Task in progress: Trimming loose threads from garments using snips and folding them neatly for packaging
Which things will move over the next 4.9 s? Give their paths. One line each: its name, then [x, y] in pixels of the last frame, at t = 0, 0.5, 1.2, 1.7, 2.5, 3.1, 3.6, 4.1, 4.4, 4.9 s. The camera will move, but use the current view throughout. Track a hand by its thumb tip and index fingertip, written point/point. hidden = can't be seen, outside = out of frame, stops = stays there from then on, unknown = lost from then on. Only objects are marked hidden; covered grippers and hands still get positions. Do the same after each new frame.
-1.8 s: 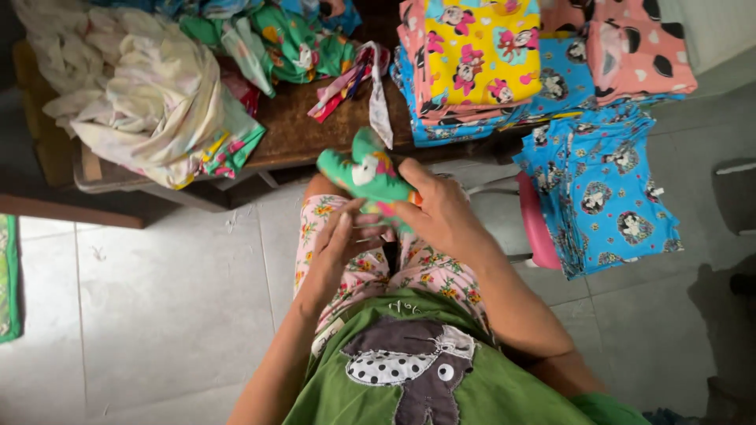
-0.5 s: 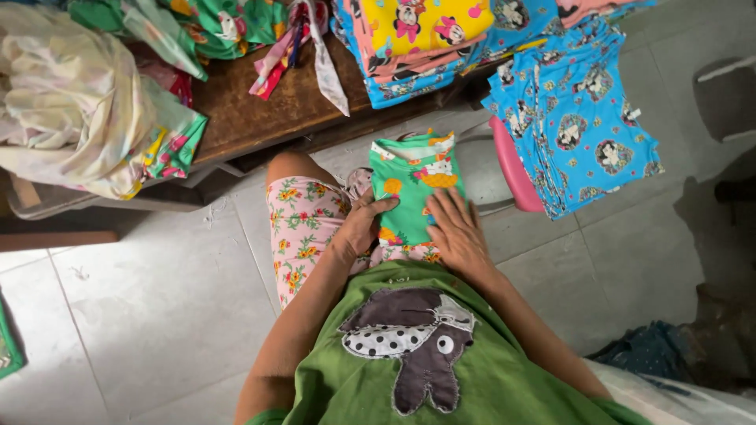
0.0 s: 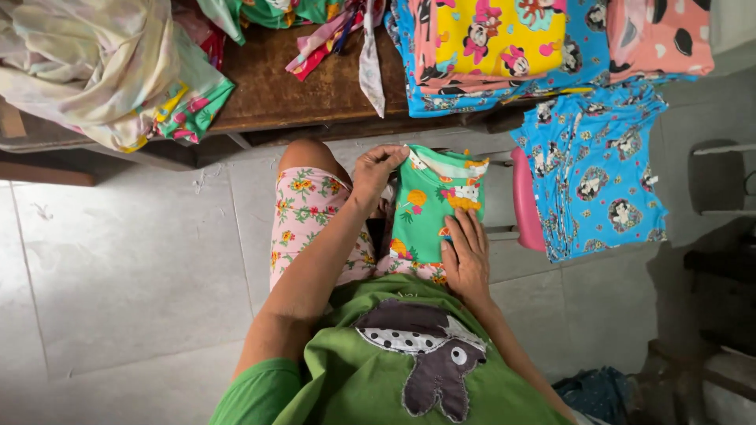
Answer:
dark blue thread snips: hidden hidden hidden hidden [380, 115] [402, 154] [405, 154] [399, 142] [333, 62] [328, 42]
left hand: [408, 149]/[404, 147] [392, 143]/[388, 138] [405, 164]/[400, 169] [400, 158]/[392, 155] [397, 147]/[395, 142] [400, 149]/[396, 142] [398, 148]/[395, 142] [394, 146]/[389, 140] [401, 167]/[389, 165] [431, 161]/[423, 159]
right hand: [444, 243]/[446, 218] [442, 234]/[442, 211] [425, 216]/[424, 203] [321, 28]/[346, 25] [371, 121]/[376, 118] [399, 160]/[397, 162] [404, 163]/[401, 165] [396, 149]/[392, 150] [333, 82]/[340, 58] [451, 202]/[480, 185]

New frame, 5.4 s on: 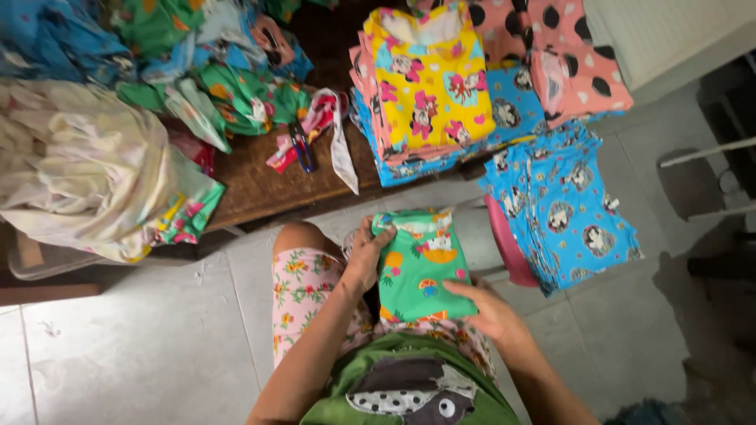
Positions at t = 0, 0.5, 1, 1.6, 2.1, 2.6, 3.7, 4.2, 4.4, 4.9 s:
folded green fruit-print shirt: [421, 267] [537, 150] outside outside outside outside outside hidden hidden hidden
folded yellow Minnie Mouse shirt: [430, 80] [430, 80] [430, 80] [430, 80] [430, 80] [430, 63] outside outside outside outside
left hand: [399, 228]/[390, 223] [302, 104]/[298, 113] [306, 88]/[301, 96] [308, 74]/[305, 82] [310, 85]/[306, 93] [314, 95]/[307, 102] [301, 85]/[296, 91] [306, 74]/[302, 83] [308, 78]/[304, 87] [305, 88]/[299, 93]
right hand: [442, 284]/[441, 272] [589, 111]/[570, 85] outside outside outside [480, 100]/[484, 103] outside outside outside outside

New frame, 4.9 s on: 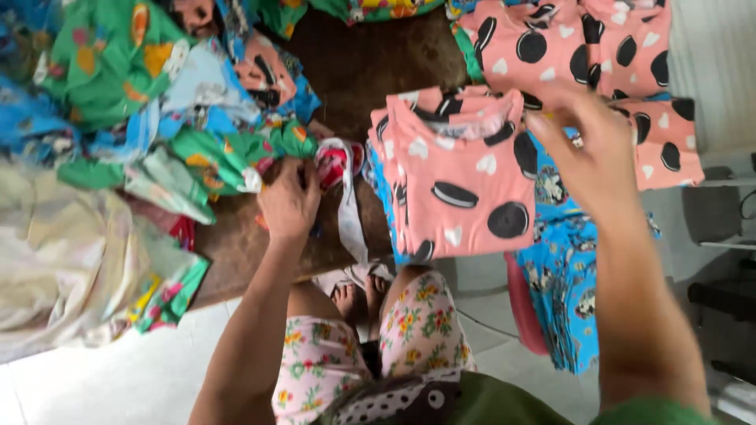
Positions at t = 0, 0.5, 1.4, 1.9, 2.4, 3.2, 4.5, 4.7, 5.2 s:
stack of folded pink cookie-print shirts: [455, 177] [455, 177] [475, 171] [451, 128] [367, 82] [243, 237] [296, 229] [374, 201] [475, 189]
folded blue princess-print shirt: [396, 242] [396, 242] [396, 242] [451, 223] [433, 194] outside outside stops
folded pink cookie-print shirt: [463, 177] [463, 177] [481, 170] [455, 121] hidden hidden hidden hidden [464, 179]
left hand: [309, 168]/[302, 171] [375, 231]/[365, 217] [543, 275]/[579, 259] [487, 207]/[525, 157] [373, 109]/[362, 40] [207, 257]/[165, 219] [278, 274]/[247, 260] [420, 300]/[403, 264] [521, 280]/[562, 263]
right hand: [534, 120]/[538, 101] [517, 309]/[507, 297] [506, 279]/[513, 260] [528, 261]/[527, 252] [496, 222]/[472, 195] outside [391, 246]/[364, 224] [476, 235]/[402, 210] [510, 231]/[473, 217]

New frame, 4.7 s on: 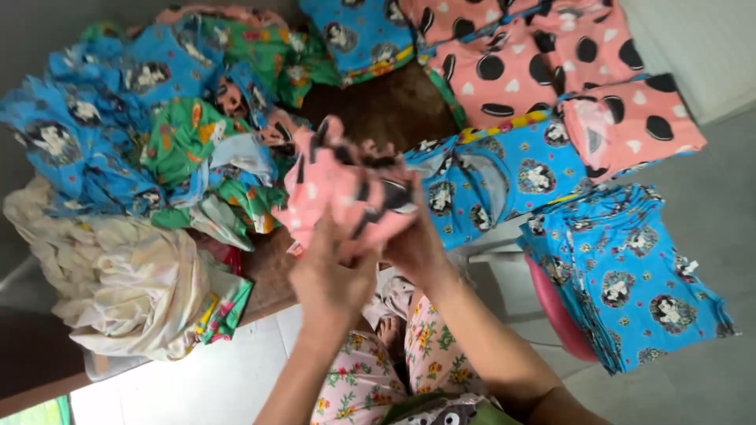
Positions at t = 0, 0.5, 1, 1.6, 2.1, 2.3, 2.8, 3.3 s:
stack of folded pink cookie-print shirts: [348, 195] [445, 180] [435, 169] [436, 180] [411, 209] stops
folded pink cookie-print shirt: hidden [458, 180] [452, 168] [449, 181] [422, 205] [415, 206] [407, 169] outside
left hand: [364, 243]/[337, 210] [479, 239]/[499, 212] [485, 236]/[497, 194] [486, 244]/[482, 204] [344, 215]/[331, 193] [319, 223]/[305, 207] [316, 217]/[305, 199] [315, 205]/[305, 188]
right hand: [407, 194]/[365, 194] [464, 201]/[439, 199] [465, 225]/[456, 231] [506, 221]/[514, 227] [479, 220]/[494, 220] [468, 237]/[479, 238] [418, 172]/[425, 160] outside

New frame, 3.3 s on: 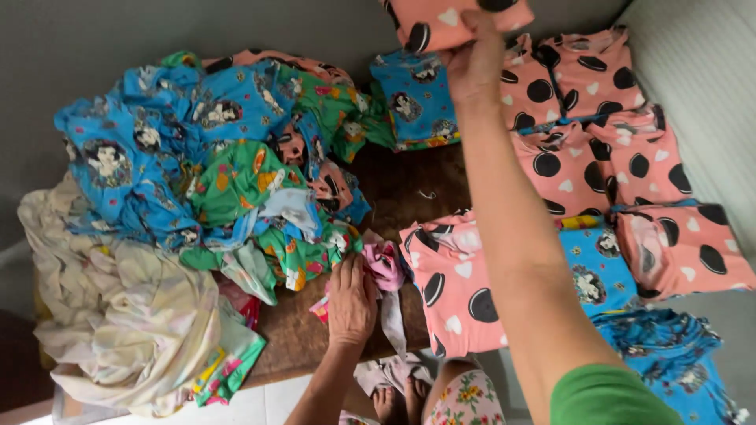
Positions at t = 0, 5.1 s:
left hand: [367, 276]/[359, 254] outside/[329, 423]

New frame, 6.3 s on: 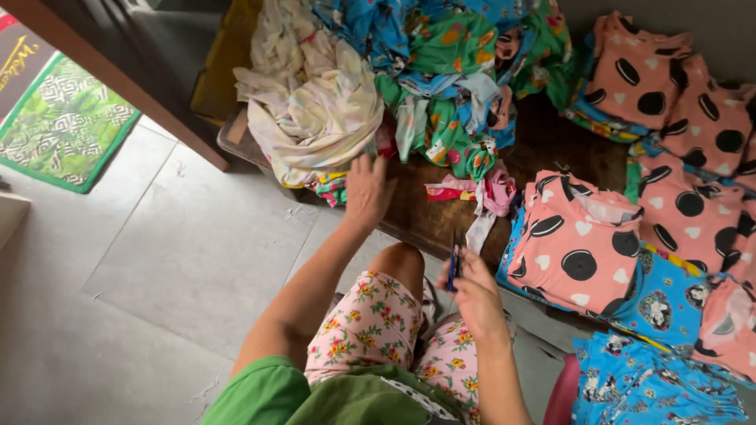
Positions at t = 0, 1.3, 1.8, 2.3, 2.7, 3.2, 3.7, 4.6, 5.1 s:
dark blue thread snips: [455, 262] [444, 340] [525, 346] outside outside outside [442, 418] [403, 392] outside
loose green fruit-print garment: [455, 45] [443, 23] [443, 393] [351, 417] [366, 353] [357, 368] [378, 390] [359, 386] [367, 388]
left hand: [393, 175]/[382, 164] outside unknown
right hand: [453, 277]/[458, 249] [435, 335]/[430, 324] [480, 344]/[527, 313] outside [397, 421]/[396, 415] outside [406, 401]/[412, 391] [379, 381]/[389, 369] outside/[406, 405]

